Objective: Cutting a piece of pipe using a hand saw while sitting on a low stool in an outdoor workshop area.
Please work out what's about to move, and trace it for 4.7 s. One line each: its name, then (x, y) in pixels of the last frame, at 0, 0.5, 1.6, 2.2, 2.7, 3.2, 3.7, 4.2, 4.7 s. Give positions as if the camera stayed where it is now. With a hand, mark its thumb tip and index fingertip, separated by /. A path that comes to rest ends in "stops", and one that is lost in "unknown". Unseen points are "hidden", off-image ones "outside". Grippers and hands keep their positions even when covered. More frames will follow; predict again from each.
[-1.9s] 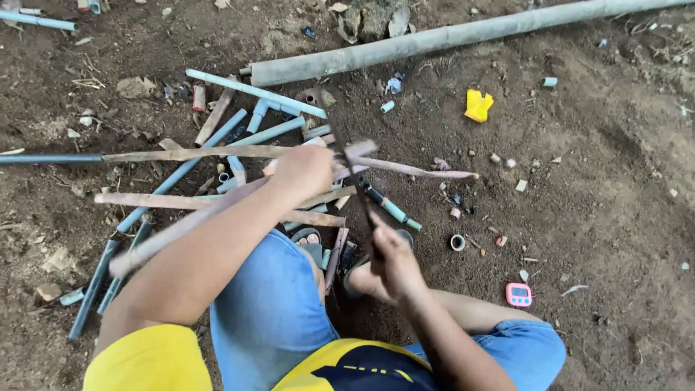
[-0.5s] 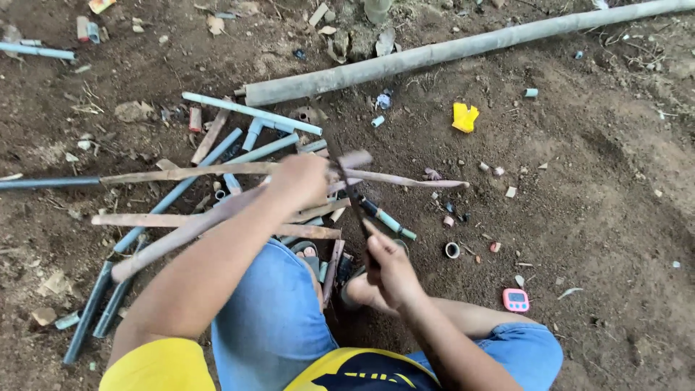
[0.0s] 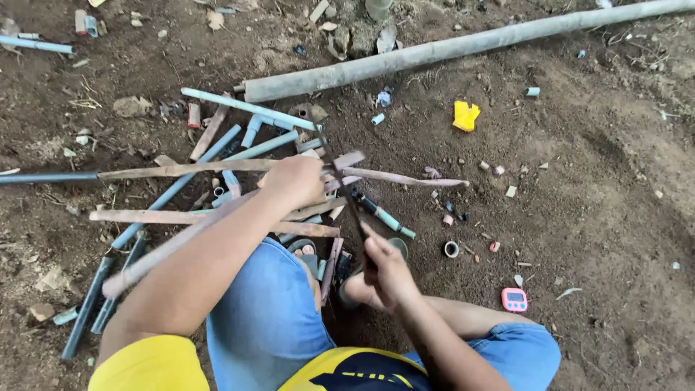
hand saw with a narrow dark blade: (347, 199) (350, 171) (349, 179) (344, 193) (350, 176) (352, 167) (350, 189) (344, 183) (348, 163)
pinkish-grey pipe: (231, 211) (245, 206) (242, 213) (228, 210) (242, 205) (247, 206) (240, 203) (237, 207) (249, 203)
left hand: (319, 188)/(312, 187) (333, 192)/(325, 192) (331, 198)/(323, 198) (327, 191)/(313, 188) (328, 191)/(319, 193) (334, 195)/(326, 194) (329, 190)/(315, 185) (324, 186)/(316, 187) (329, 193)/(320, 194)
right hand: (368, 238)/(361, 220) (370, 229)/(365, 210) (369, 235)/(364, 215) (367, 242)/(362, 221) (370, 234)/(366, 212) (372, 229)/(368, 208) (369, 234)/(365, 213) (368, 238)/(363, 218) (370, 219)/(365, 199)

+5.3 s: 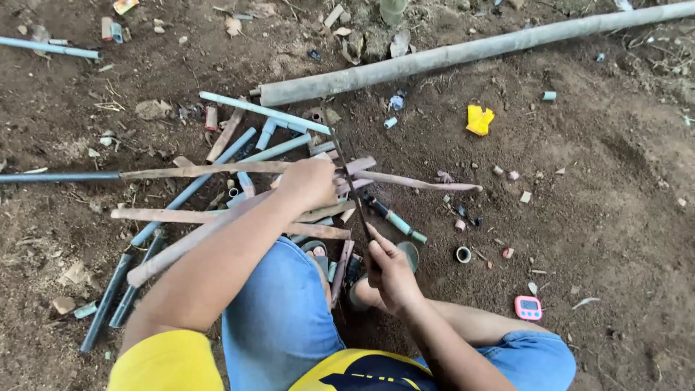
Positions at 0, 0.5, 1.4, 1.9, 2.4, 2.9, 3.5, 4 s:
hand saw with a narrow dark blade: (355, 195) (355, 193) (360, 170) (361, 192) (348, 191) (355, 205) (355, 204) (354, 199)
pinkish-grey pipe: (249, 207) (247, 208) (263, 205) (255, 202) (245, 197) (341, 162) (342, 157) (259, 196)
left hand: (333, 190)/(323, 190) (331, 193)/(322, 191) (343, 190)/(335, 192) (336, 183)/(328, 187) (319, 178)/(312, 181) (332, 178)/(305, 177) (333, 178)/(310, 178) (329, 189)/(317, 193)
right hand: (375, 239)/(370, 220) (376, 238)/(371, 219) (380, 230)/(376, 211) (379, 242)/(375, 222) (370, 250)/(367, 232) (370, 250)/(365, 228) (372, 242)/(364, 221) (379, 253)/(371, 235)

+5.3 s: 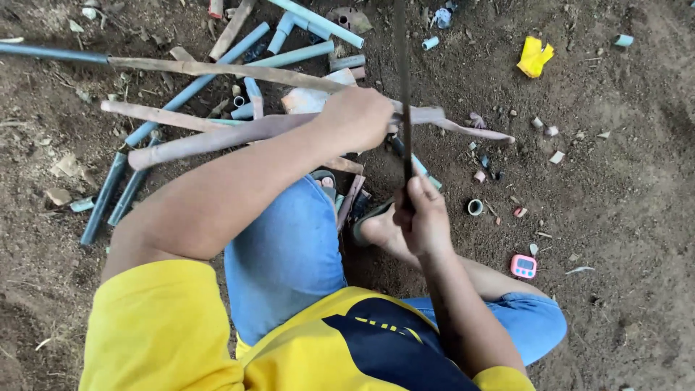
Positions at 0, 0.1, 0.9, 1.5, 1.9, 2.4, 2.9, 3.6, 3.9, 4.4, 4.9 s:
hand saw with a narrow dark blade: (406, 114) (400, 113) (412, 115) (396, 117) (395, 124) (394, 104) (393, 105) (396, 94) (395, 94) (387, 110) (396, 90)
left hand: (379, 125)/(368, 130) (373, 124)/(362, 121) (381, 110)/(362, 111) (384, 105)/(365, 111) (381, 104)/(359, 115) (385, 94)/(366, 123) (384, 104)/(364, 114) (392, 113)/(370, 117) (375, 124)/(359, 120) (363, 117)/(350, 113) (368, 123)/(360, 119)
right hand: (412, 178)/(408, 154) (409, 181)/(408, 160) (417, 204)/(430, 169) (412, 207)/(416, 171) (410, 213)/(413, 177) (403, 201)/(410, 158) (402, 203)/(412, 156) (402, 196)/(413, 149) (397, 200)/(409, 152) (391, 203)/(402, 155) (392, 194)/(405, 147)

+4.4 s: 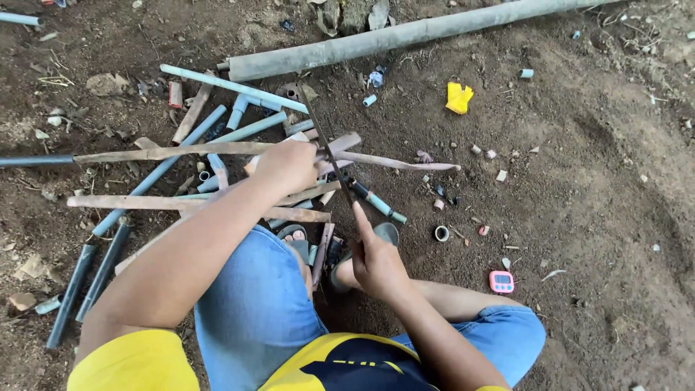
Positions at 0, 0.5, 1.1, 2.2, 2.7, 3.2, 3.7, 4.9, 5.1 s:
hand saw with a narrow dark blade: (335, 165) (339, 147) (332, 165) (333, 161) (332, 156) (335, 145) (331, 162) (328, 165) (335, 147)

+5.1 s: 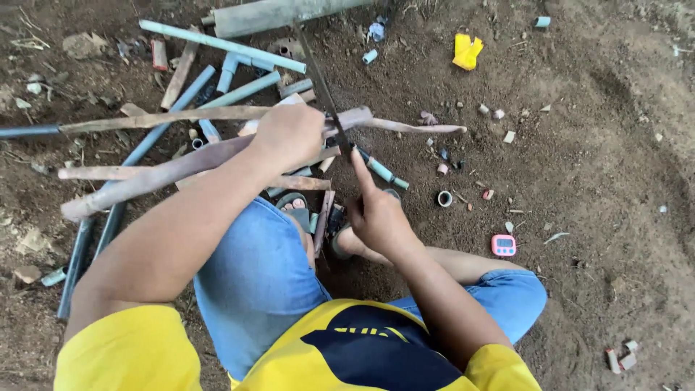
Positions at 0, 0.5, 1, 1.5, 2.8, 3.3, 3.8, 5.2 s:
hand saw with a narrow dark blade: (331, 106) (326, 122) (328, 114) (330, 105) (324, 121) (333, 121) (330, 127) (336, 117)
pinkish-grey pipe: (215, 156) (216, 153) (216, 156) (219, 157) (213, 159) (212, 151) (215, 144) (231, 154)
left hand: (316, 137)/(305, 140) (310, 134)/(297, 136) (314, 135)/(302, 138) (318, 138)/(308, 140) (310, 132)/(296, 133) (319, 139)/(293, 133) (310, 130)/(281, 126) (307, 139)/(300, 144)

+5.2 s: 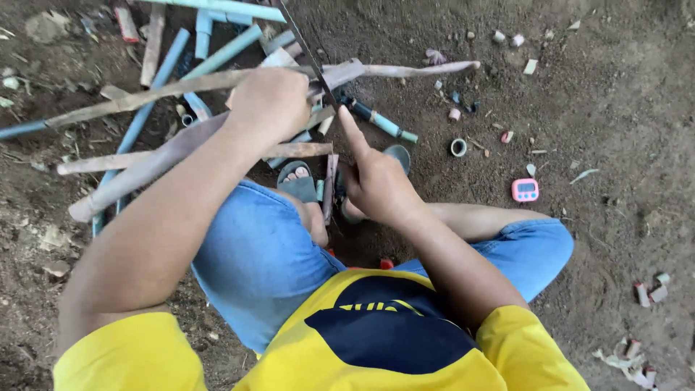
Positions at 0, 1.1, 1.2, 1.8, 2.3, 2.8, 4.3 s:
hand saw with a narrow dark blade: (318, 72) (328, 66) (325, 56) (318, 86) (330, 60) (323, 72) (340, 104)
pinkish-grey pipe: (211, 130) (228, 130) (229, 125) (217, 133) (234, 129) (221, 127) (222, 122)
left hand: (292, 102)/(286, 108) (315, 98)/(308, 102) (319, 93)/(313, 98) (306, 95)/(293, 97) (321, 111)/(310, 106) (322, 98)/(298, 103) (314, 80)/(316, 97)
right hand: (345, 171)/(344, 107) (360, 168)/(358, 105) (358, 164)/(358, 99) (354, 179)/(351, 119) (355, 166)/(352, 104) (364, 160)/(356, 104) (381, 167)/(369, 138)

